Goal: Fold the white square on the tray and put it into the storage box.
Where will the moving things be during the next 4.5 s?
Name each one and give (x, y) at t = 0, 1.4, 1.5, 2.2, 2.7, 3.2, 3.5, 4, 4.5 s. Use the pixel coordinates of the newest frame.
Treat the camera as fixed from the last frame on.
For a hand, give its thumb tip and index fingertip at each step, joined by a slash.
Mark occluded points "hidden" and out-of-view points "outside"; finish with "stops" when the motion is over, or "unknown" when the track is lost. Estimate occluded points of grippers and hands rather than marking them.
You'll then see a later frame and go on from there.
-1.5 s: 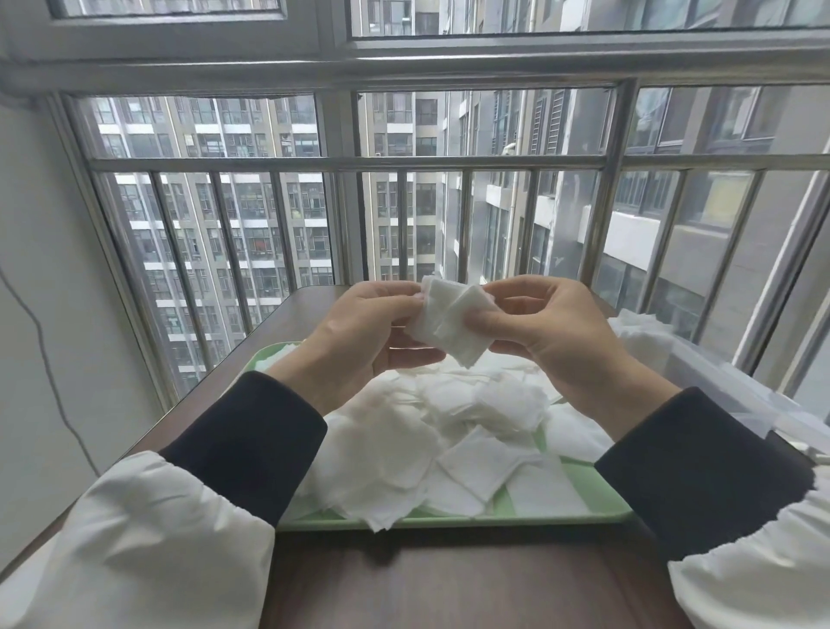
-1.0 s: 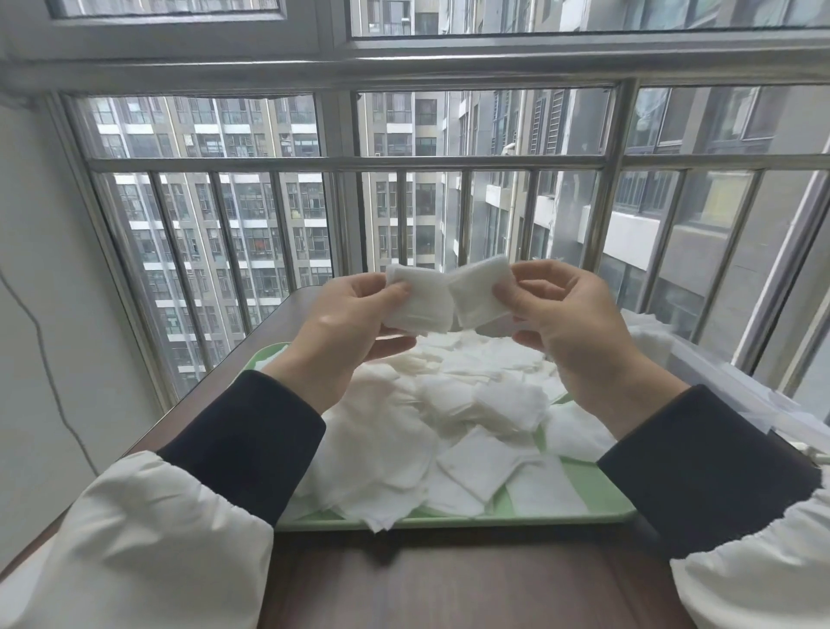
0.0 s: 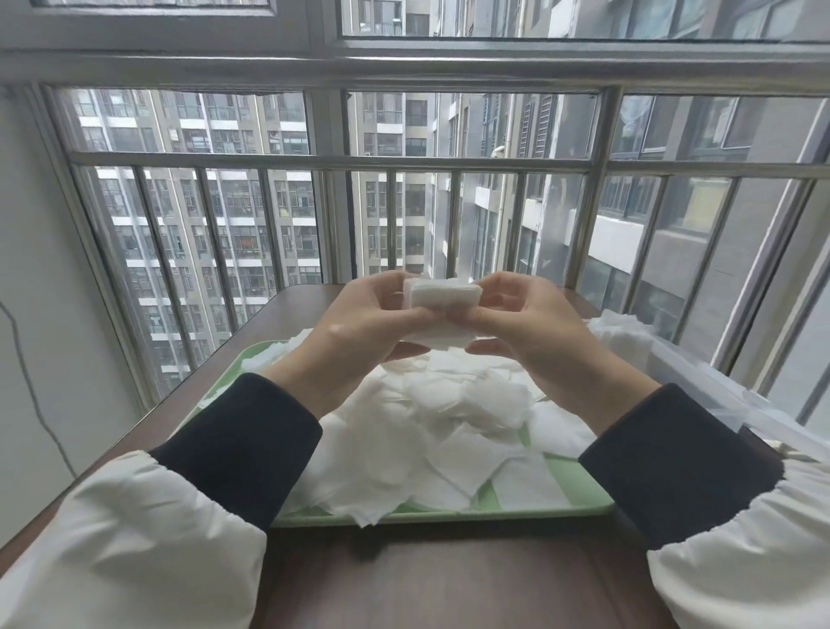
stack of white cotton squares: (442, 309) (379, 280) (383, 283) (421, 305) (437, 312) (419, 307) (441, 315) (434, 313) (292, 303)
white cotton square: hidden (464, 355) (467, 371) (444, 325) (449, 325) (460, 304) (449, 314) hidden hidden
left hand: (448, 320)/(446, 297) (383, 279)/(366, 259) (387, 281)/(369, 262) (426, 315)/(427, 295) (419, 274)/(439, 298) (410, 283)/(408, 293) (424, 295)/(430, 298) (448, 305)/(436, 297) (293, 299)/(297, 289)
right hand: (449, 310)/(459, 304) (464, 327)/(460, 345) (464, 324)/(462, 350) (457, 323)/(447, 309) (454, 320)/(460, 311) (472, 288)/(474, 288) (460, 294)/(465, 302) (440, 291)/(459, 313) (366, 385)/(339, 375)

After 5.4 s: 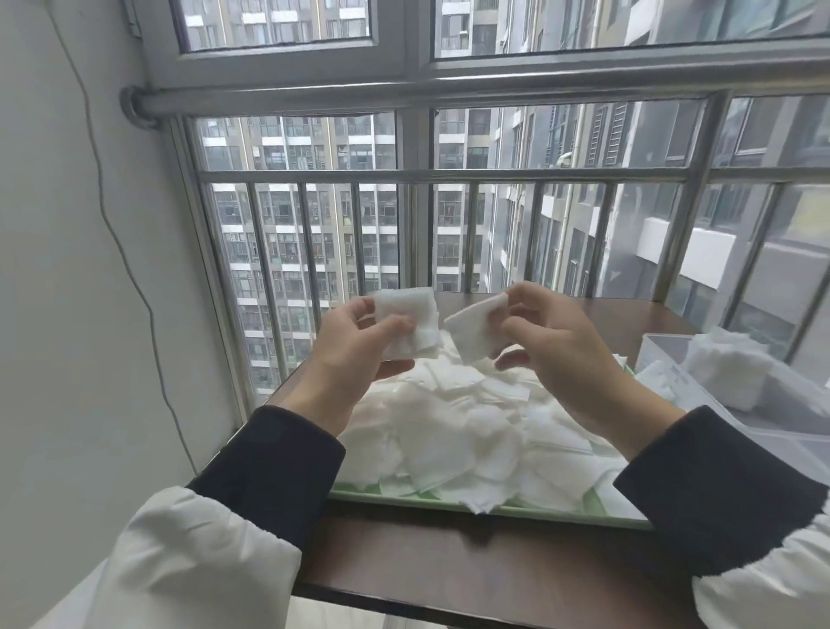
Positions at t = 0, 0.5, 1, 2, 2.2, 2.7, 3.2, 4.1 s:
stack of white cotton squares: (407, 322) (469, 333) (493, 308) (515, 314) (509, 315) (502, 315) (532, 312) (541, 320)
white cotton square: (586, 420) (586, 420) (586, 420) (586, 400) (594, 356) (558, 336) (550, 313) hidden
left hand: (409, 322)/(403, 305) (472, 327)/(472, 306) (508, 310)/(492, 288) (516, 308)/(518, 303) (510, 306)/(512, 301) (503, 302)/(500, 298) (536, 312)/(517, 296) (547, 293)/(540, 306)
right hand: (495, 320)/(486, 323) (482, 325)/(491, 294) (501, 296)/(515, 284) (586, 389)/(566, 392) (597, 328)/(573, 324) (571, 320)/(564, 296) (571, 309)/(569, 272) (557, 309)/(576, 293)

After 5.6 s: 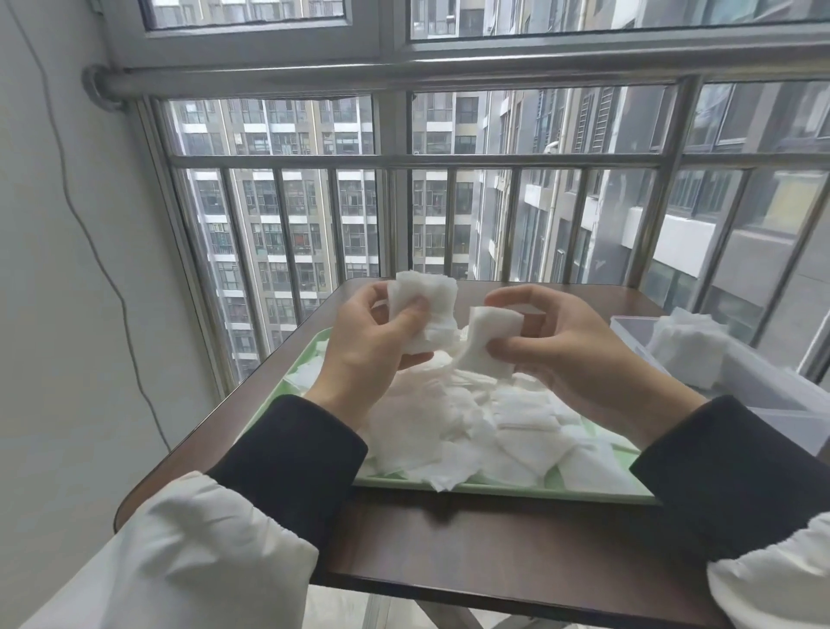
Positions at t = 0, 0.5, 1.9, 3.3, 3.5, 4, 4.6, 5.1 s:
stack of white cotton squares: (424, 311) (462, 329) (370, 295) (452, 323) (464, 309) (538, 285) (729, 327) (733, 330)
white cotton square: (489, 341) (474, 332) hidden hidden hidden hidden hidden hidden
left hand: (423, 297)/(412, 292) (458, 318)/(444, 301) (358, 283)/(359, 282) (438, 310)/(440, 298) (450, 292)/(453, 286) (579, 277)/(533, 257) (748, 352)/(688, 272) (709, 380)/(700, 360)
right hand: (486, 357)/(483, 308) (480, 345)/(483, 303) (410, 423)/(408, 394) (450, 320)/(471, 293) (462, 305)/(487, 277) (538, 276)/(562, 255) (722, 325)/(695, 318) (731, 316)/(725, 300)

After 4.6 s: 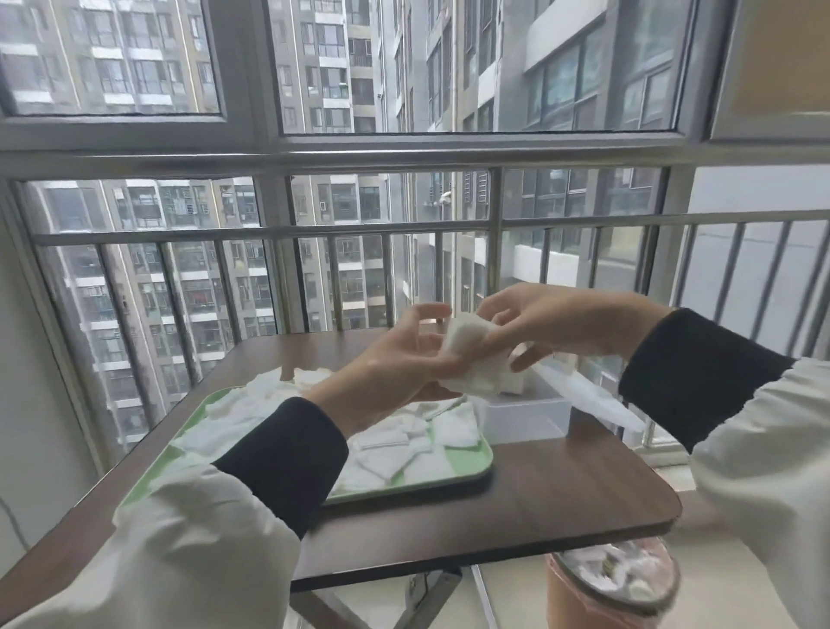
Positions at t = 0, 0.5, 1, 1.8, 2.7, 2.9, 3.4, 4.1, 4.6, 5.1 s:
stack of white cotton squares: (475, 353) (510, 351) (510, 374) (510, 374) (503, 369) stops
small bunch of white cotton squares: hidden hidden hidden hidden hidden hidden (320, 389) (355, 349) (343, 347) (315, 352)
white cotton square: hidden hidden hidden hidden hidden (386, 446) (362, 360) (360, 343) hidden hidden
left hand: (475, 368)/(458, 319) (495, 388)/(493, 374) (492, 396)/(489, 383) (456, 368)/(462, 371) (332, 519)/(324, 490) (320, 504)/(319, 496) (312, 368)/(311, 369) (334, 328)/(358, 342) (335, 334)/(334, 334) (301, 343)/(296, 340)
right hand: (468, 352)/(466, 348) (508, 341)/(506, 330) (508, 373)/(494, 353) (501, 362)/(494, 339) (378, 439)/(381, 443) (367, 411)/(372, 417) (369, 359)/(351, 355) (357, 345)/(366, 333) (362, 343)/(374, 351) (349, 425)/(349, 403)

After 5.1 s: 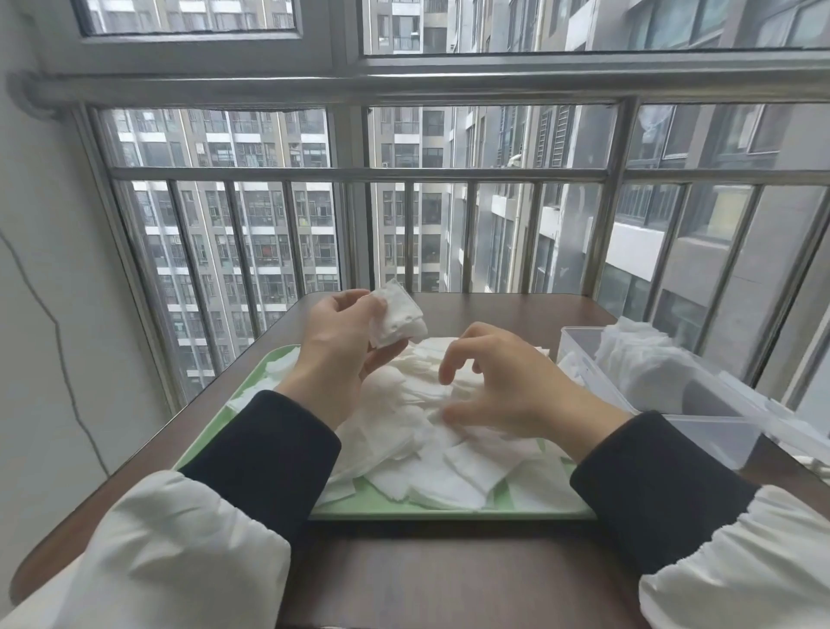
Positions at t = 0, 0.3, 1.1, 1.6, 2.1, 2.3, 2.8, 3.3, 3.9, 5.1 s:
small bunch of white cotton squares: (397, 315) (399, 315) (408, 321) (450, 335) (445, 334) (419, 320) (419, 320) (416, 319) (403, 318) (442, 328)
white cotton square: hidden (465, 376) (472, 357) (461, 343) hidden hidden hidden hidden hidden hidden
few white cotton squares: hidden hidden hidden hidden hidden hidden (467, 375) (479, 354) (473, 343) (480, 336)
left hand: (381, 302)/(374, 298) (384, 299)/(379, 295) (407, 302)/(387, 287) (456, 330)/(450, 306) (449, 329)/(447, 319) (412, 317)/(419, 306) (410, 315)/(417, 306) (407, 317)/(410, 302) (392, 311)/(382, 284) (453, 309)/(445, 315)
right hand: (435, 412)/(436, 384) (437, 376)/(434, 381) (469, 345)/(458, 338) (454, 342)/(466, 295) (468, 308)/(484, 318) (476, 358)/(470, 358) (465, 393)/(471, 374) (491, 324)/(480, 316) (472, 328)/(467, 326) (469, 310)/(463, 323)

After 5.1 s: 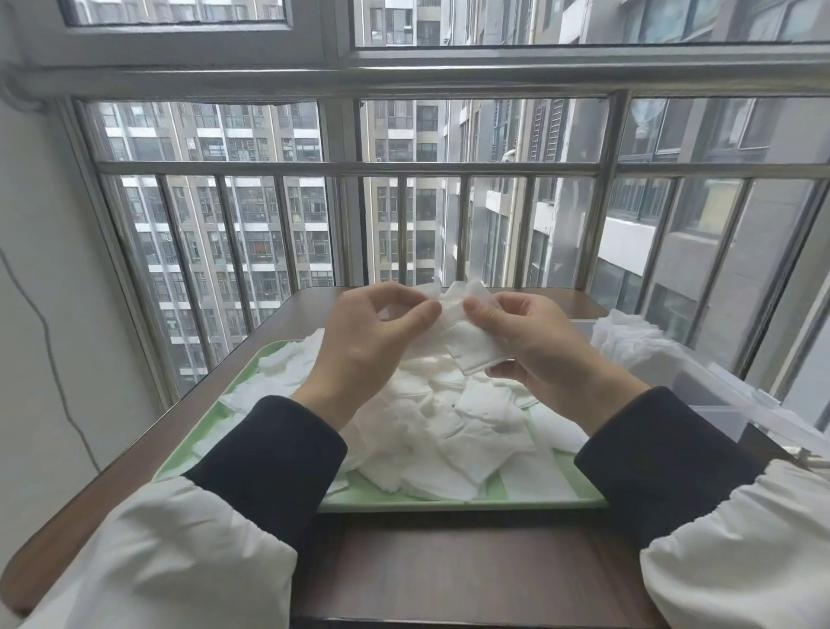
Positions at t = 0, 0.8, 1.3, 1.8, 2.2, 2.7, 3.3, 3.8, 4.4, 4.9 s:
small bunch of white cotton squares: (434, 320) (423, 330) (453, 355) (460, 366) (440, 338) (442, 336) (448, 333) (424, 316) (467, 358) (498, 336)
few white cotton squares: (472, 328) (478, 321) (509, 351) (513, 364) (518, 299) (463, 333) (452, 334) (490, 295) hidden hidden
left hand: (445, 301)/(437, 308) (408, 266)/(433, 313) (419, 268)/(457, 345) (480, 351)/(475, 356) (446, 328)/(450, 331) (435, 319)/(442, 323) (452, 292)/(453, 315) (420, 303)/(402, 278) (467, 343)/(464, 308) (505, 362)/(501, 276)
right hand: (461, 302)/(456, 316) (471, 287)/(458, 296) (476, 326)/(460, 331) (475, 334)/(484, 350) (519, 277)/(509, 285) (476, 335)/(455, 322) (455, 337)/(457, 322) (505, 278)/(502, 260) (461, 348)/(469, 293) (486, 336)/(484, 288)

